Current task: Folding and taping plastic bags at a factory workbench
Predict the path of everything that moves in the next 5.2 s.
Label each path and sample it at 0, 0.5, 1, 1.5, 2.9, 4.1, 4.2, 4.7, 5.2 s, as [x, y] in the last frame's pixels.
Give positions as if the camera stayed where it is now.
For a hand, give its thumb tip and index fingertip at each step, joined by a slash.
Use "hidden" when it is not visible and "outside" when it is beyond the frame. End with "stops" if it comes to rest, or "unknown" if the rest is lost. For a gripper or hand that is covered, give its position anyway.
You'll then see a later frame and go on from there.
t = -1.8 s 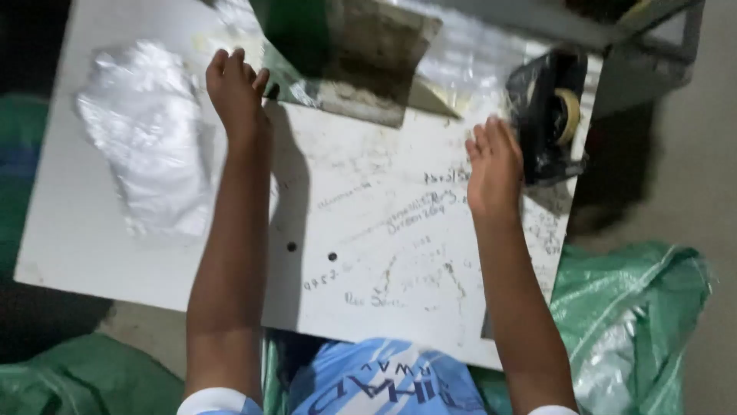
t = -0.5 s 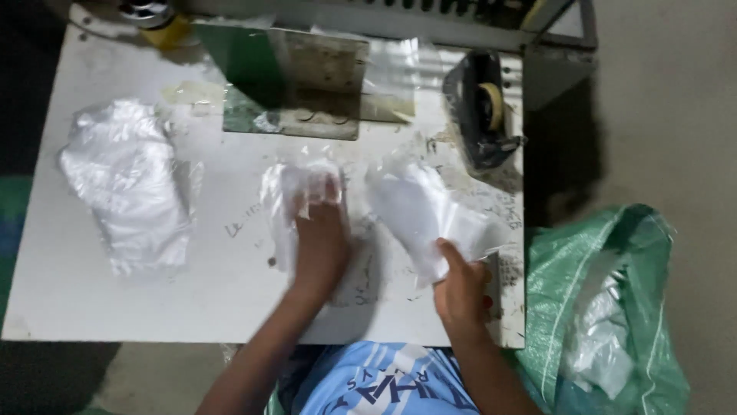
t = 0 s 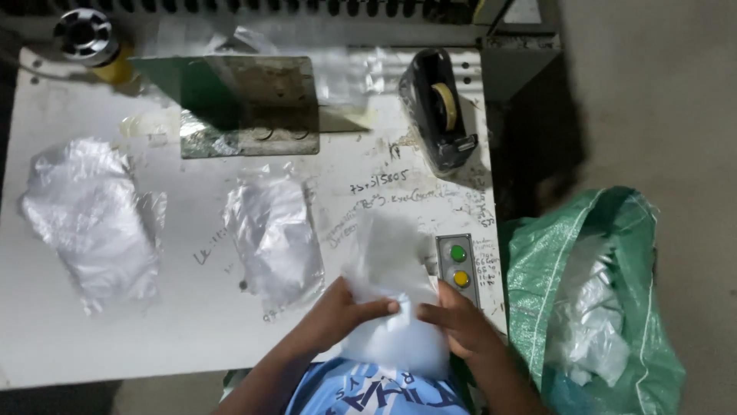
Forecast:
bundle of clear plastic bags: [391, 294] [386, 320] [359, 283] [355, 329] [346, 274] [333, 276] [339, 268] [361, 292] [383, 240]
single clear plastic bag: hidden hidden hidden hidden [179, 284] [306, 281] [318, 271] [336, 266] [385, 241]
left hand: [399, 305]/[398, 289] [362, 338]/[346, 370] [358, 284]/[354, 303] [138, 254]/[123, 257] [133, 292]/[156, 295] [283, 255]/[307, 267] [307, 252]/[314, 273] [352, 265]/[346, 264] [369, 267]/[375, 245]
right hand: [418, 309]/[407, 280] [416, 314]/[416, 274] [363, 298]/[368, 280] [357, 335]/[352, 328] [341, 278]/[349, 269] [329, 276]/[330, 267] [341, 266]/[348, 252] [359, 262]/[363, 248] [411, 253]/[415, 243]

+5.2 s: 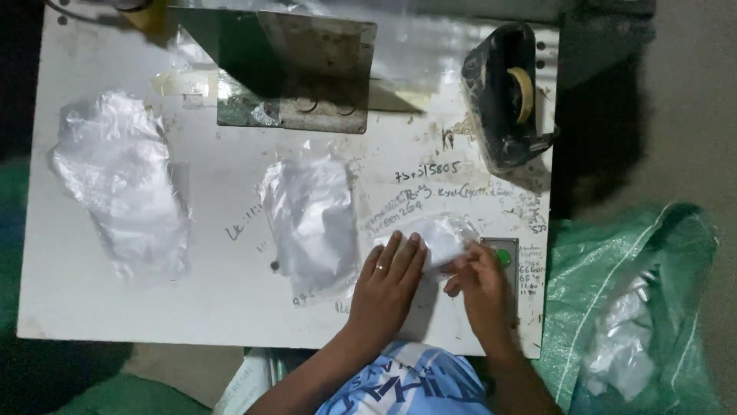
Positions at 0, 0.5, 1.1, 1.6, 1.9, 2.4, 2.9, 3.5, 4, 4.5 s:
bundle of clear plastic bags: [432, 242] [415, 243] [418, 307] [421, 307] [420, 309] [421, 274] [412, 278] [412, 313] [415, 295] [411, 284]
single clear plastic bag: [432, 242] [415, 243] [418, 307] [421, 307] [420, 309] [421, 274] [412, 278] [412, 313] [415, 295] [411, 284]
left hand: [413, 268]/[424, 247] [414, 262]/[409, 256] [412, 279]/[418, 275] [410, 286]/[406, 280] [407, 284]/[404, 286] [416, 262]/[406, 245] [403, 269]/[402, 263] [407, 294]/[405, 278] [414, 269]/[415, 266] [400, 271]/[399, 259]
right hand: [459, 258]/[461, 245] [433, 249]/[428, 238] [429, 299]/[453, 249] [433, 291]/[436, 288] [431, 292]/[432, 282] [434, 285]/[455, 250] [425, 303]/[429, 273] [426, 295]/[423, 282] [415, 302]/[430, 255] [413, 329]/[404, 302]

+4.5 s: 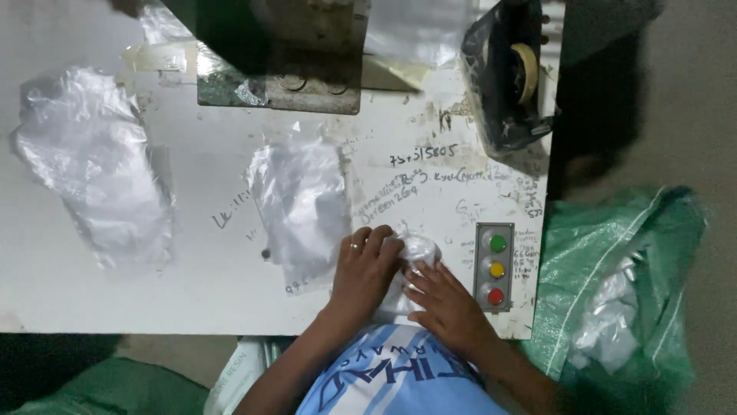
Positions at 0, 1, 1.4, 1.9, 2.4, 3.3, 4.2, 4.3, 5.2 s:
bundle of clear plastic bags: [409, 271] [413, 303] [403, 264] [415, 253] [450, 288] hidden hidden hidden hidden
bundle of clear plastic bags: [302, 210] [302, 210] [302, 210] [302, 210] [302, 210] [397, 334] [389, 291] [408, 268] [421, 262]
single clear plastic bag: [409, 271] [413, 303] [403, 264] [415, 253] [450, 288] hidden hidden hidden hidden
left hand: [398, 258]/[397, 246] [402, 277]/[393, 273] [404, 276]/[395, 274] [423, 275]/[416, 279] [434, 283]/[420, 276] [358, 327]/[369, 320] [367, 298]/[381, 297] [329, 269]/[333, 265] [246, 211]/[234, 220]
right hand: [409, 316]/[400, 288] [420, 277]/[423, 274] [564, 126]/[571, 127] [518, 181]/[529, 198] [444, 276]/[457, 238] [404, 372]/[396, 310] [374, 295]/[371, 276] [396, 283]/[403, 259] [403, 268]/[414, 259]

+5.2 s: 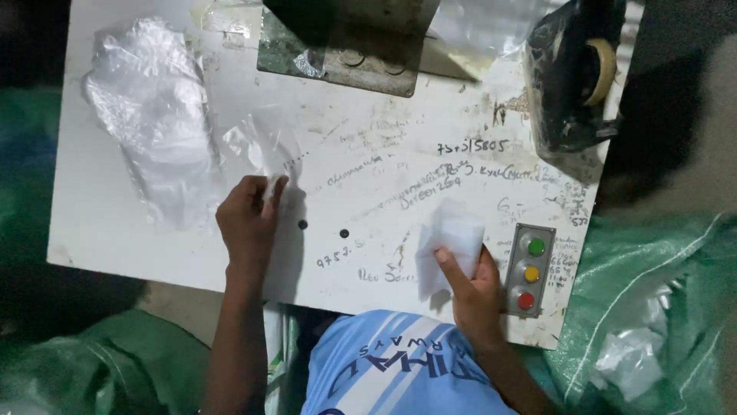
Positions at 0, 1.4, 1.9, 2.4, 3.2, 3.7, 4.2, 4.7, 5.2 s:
bundle of clear plastic bags: [451, 251] [415, 236] [416, 242] [417, 285] [409, 284] [385, 241] [418, 228] [704, 272] hidden
single clear plastic bag: [260, 148] [411, 233] [415, 242] [417, 285] [408, 284] [384, 239] [415, 226] [698, 271] hidden
left hand: [285, 181]/[273, 189] [426, 250]/[426, 233] [411, 216]/[419, 193] [411, 265]/[410, 248] [403, 267]/[390, 260] [397, 262]/[389, 263] [435, 257]/[428, 260] [440, 248]/[432, 234] [431, 246]/[429, 238]
right hand: [439, 253]/[449, 246] [446, 237]/[443, 256] [439, 217]/[430, 200] [433, 273]/[436, 242] [505, 212]/[509, 201] [597, 150]/[602, 163] [450, 249]/[449, 270] [686, 280]/[702, 301] [635, 299]/[629, 300]

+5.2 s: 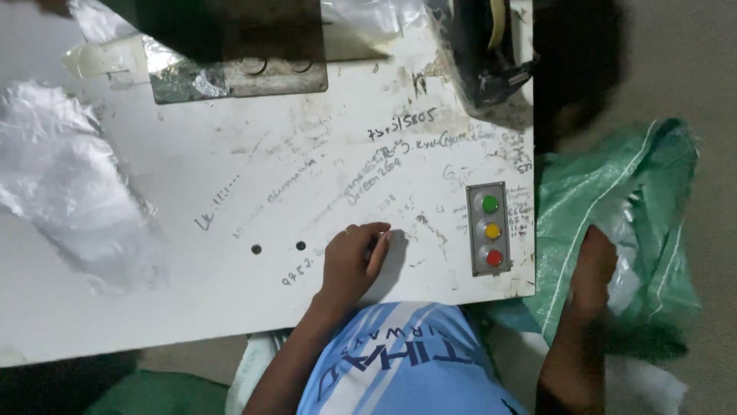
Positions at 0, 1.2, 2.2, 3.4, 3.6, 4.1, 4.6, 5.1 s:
bundle of clear plastic bags: [374, 16] [374, 16] [407, 169] [384, 287] [386, 254] [412, 241] [405, 247] [404, 247]
bundle of clear plastic bags: hidden outside [301, 215] [295, 203] stops
single clear plastic bag: hidden hidden hidden hidden hidden hidden [169, 229] [176, 183]
left hand: [389, 236]/[387, 228] [85, 13]/[95, 52] [290, 182]/[265, 162] [378, 271]/[379, 301] [391, 274]/[375, 238] [171, 248]/[176, 247] [224, 251]/[141, 236] [212, 244]/[165, 216]
right hand: [599, 237]/[594, 240] [424, 2]/outside [437, 200]/[468, 184] [406, 308]/[410, 303] [412, 260]/[412, 236] [417, 242]/[421, 239] [409, 236]/[411, 239] [404, 235]/[408, 229]

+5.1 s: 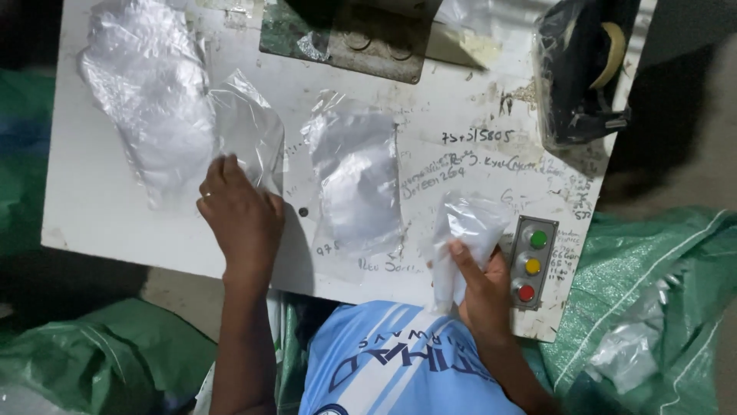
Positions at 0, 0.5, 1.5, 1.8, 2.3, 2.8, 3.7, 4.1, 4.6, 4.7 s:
bundle of clear plastic bags: [464, 244] [463, 244] [439, 233] [440, 236] [441, 240] [469, 230] [443, 280] [449, 275] [442, 255] [442, 280]
single clear plastic bag: [248, 133] [247, 120] [404, 230] [407, 229] [412, 228] [468, 230] [442, 280] [448, 276] [441, 255] [441, 280]
left hand: [263, 199]/[231, 160] [274, 158]/[264, 167] [378, 203]/[383, 213] [428, 227]/[416, 237] [456, 265]/[441, 259] [459, 261]/[474, 231] [443, 260]/[439, 249] [445, 259]/[440, 243] [444, 242]/[445, 232] [446, 261]/[443, 251]
right hand: [455, 236]/[457, 233] [449, 242]/[455, 236] [431, 242]/[457, 222] [423, 266]/[414, 257] [445, 285]/[439, 296] [494, 241]/[492, 233] [456, 266]/[462, 254] [468, 260]/[469, 252] [440, 284]/[452, 253] [453, 275]/[479, 236]

